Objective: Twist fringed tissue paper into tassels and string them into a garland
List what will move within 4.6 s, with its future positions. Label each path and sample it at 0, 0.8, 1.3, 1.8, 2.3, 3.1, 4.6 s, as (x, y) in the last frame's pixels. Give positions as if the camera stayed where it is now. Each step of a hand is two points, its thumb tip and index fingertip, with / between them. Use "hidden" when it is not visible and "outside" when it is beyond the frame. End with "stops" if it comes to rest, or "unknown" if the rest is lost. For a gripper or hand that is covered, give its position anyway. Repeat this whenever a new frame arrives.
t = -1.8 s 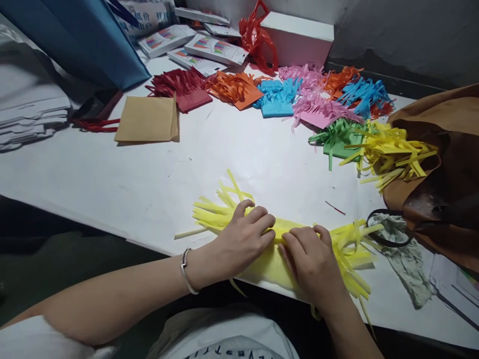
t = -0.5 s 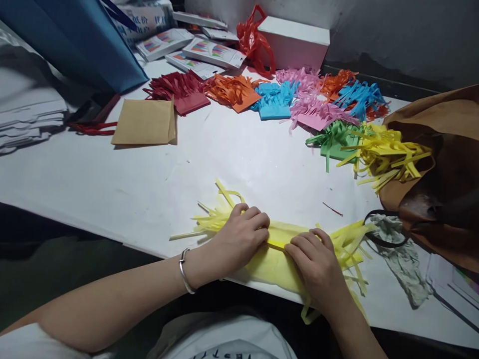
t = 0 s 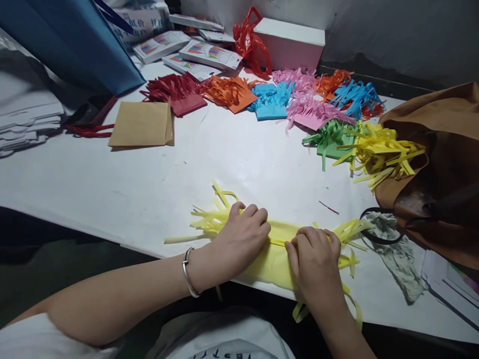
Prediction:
yellow fringed tissue paper tassel: (278, 241) (335, 226) (447, 332) (429, 306) (411, 288) (415, 305) (364, 338)
left hand: (261, 232)/(260, 239) (273, 235)/(281, 231) (452, 338)/(420, 317) (475, 307)/(436, 298) (428, 211)/(424, 217) (473, 240)/(428, 238) (366, 311)/(359, 314)
right hand: (292, 241)/(291, 247) (400, 246)/(388, 244) outside/(463, 333) (433, 297)/(451, 288) (431, 274)/(404, 274) (431, 288)/(430, 278) (366, 315)/(355, 324)

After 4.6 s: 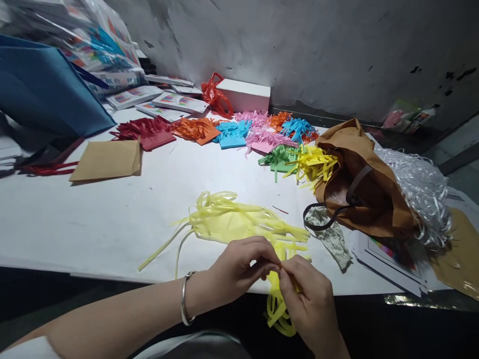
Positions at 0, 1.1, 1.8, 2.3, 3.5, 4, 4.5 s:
yellow fringed tissue paper tassel: (280, 287) (278, 286) (276, 286) (274, 285) hidden (229, 162) (229, 162)
brown tote bag with dark handles: (359, 182) (359, 182) (359, 182) (359, 182) (359, 182) (360, 179) (372, 177)
left hand: (278, 265)/(278, 273) (275, 266)/(283, 270) (272, 265)/(278, 264) (267, 262)/(272, 268) unknown
right hand: (284, 273)/(277, 281) (284, 275)/(278, 282) (283, 273)/(278, 282) (282, 272)/(275, 271) (336, 225)/(342, 211) (406, 189)/(405, 190) (433, 209)/(435, 208)

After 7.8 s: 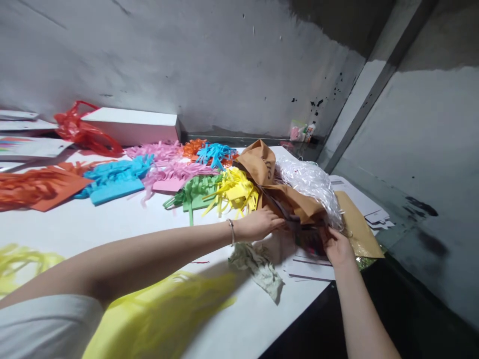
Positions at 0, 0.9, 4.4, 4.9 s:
brown tote bag with dark handles: (278, 191) (282, 191) (263, 200) (260, 205)
left hand: (278, 231)/(285, 230) (273, 222)/(282, 209) (231, 223)/(237, 218) (197, 237)/(209, 230)
right hand: (327, 217)/(323, 217) (279, 220)/(282, 199) (253, 216)/(255, 207) unknown

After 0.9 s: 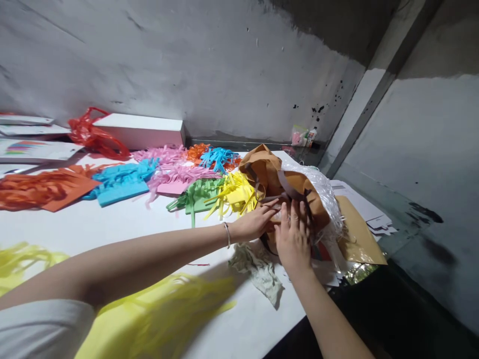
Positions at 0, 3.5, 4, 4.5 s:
yellow fringed tissue paper tassel: (138, 324) (138, 324) (138, 324) (130, 338)
brown tote bag with dark handles: (283, 194) (265, 203) (262, 207) (258, 211)
left hand: (273, 225)/(283, 212) (232, 225)/(238, 221) (198, 238)/(210, 232) outside
right hand: (280, 223)/(283, 202) (254, 218)/(256, 209) unknown

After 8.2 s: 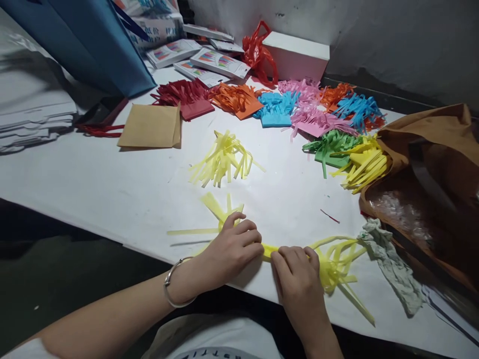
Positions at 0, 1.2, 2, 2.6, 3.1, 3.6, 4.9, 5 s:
yellow fringed tissue paper tassel: (269, 251) (272, 253) (274, 249) (318, 297) (358, 290) (355, 285) (312, 320) (310, 322)
left hand: (258, 244)/(260, 254) (262, 247)/(258, 252) (267, 246)/(262, 254) unknown
right hand: (281, 261)/(273, 257) (289, 259)/(282, 261) (284, 258)/(278, 257) (337, 304)/(343, 289) (388, 288)/(363, 290) (384, 279)/(364, 278) (320, 301)/(312, 315) (318, 301)/(312, 319)

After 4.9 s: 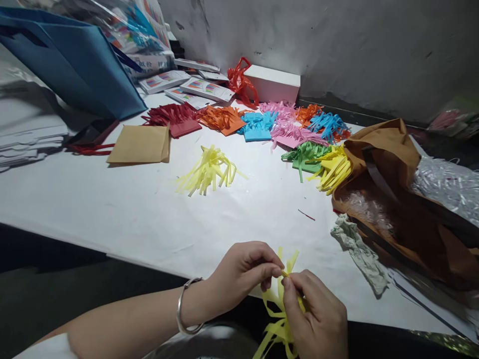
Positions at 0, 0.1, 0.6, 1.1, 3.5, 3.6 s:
yellow fringed tissue paper tassel: (283, 301) (281, 303) (278, 305) (280, 303) (228, 185) (228, 185)
left hand: (282, 269)/(279, 278) (279, 271)/(279, 280) (277, 274)/(279, 281) (278, 273)/(277, 278) (288, 162)/(288, 162) (292, 158)/(290, 156)
right hand: (289, 282)/(283, 296) (287, 282)/(283, 300) (284, 288)/(274, 292) (287, 287)/(278, 296) (296, 223)/(286, 211) (297, 203)/(289, 193)

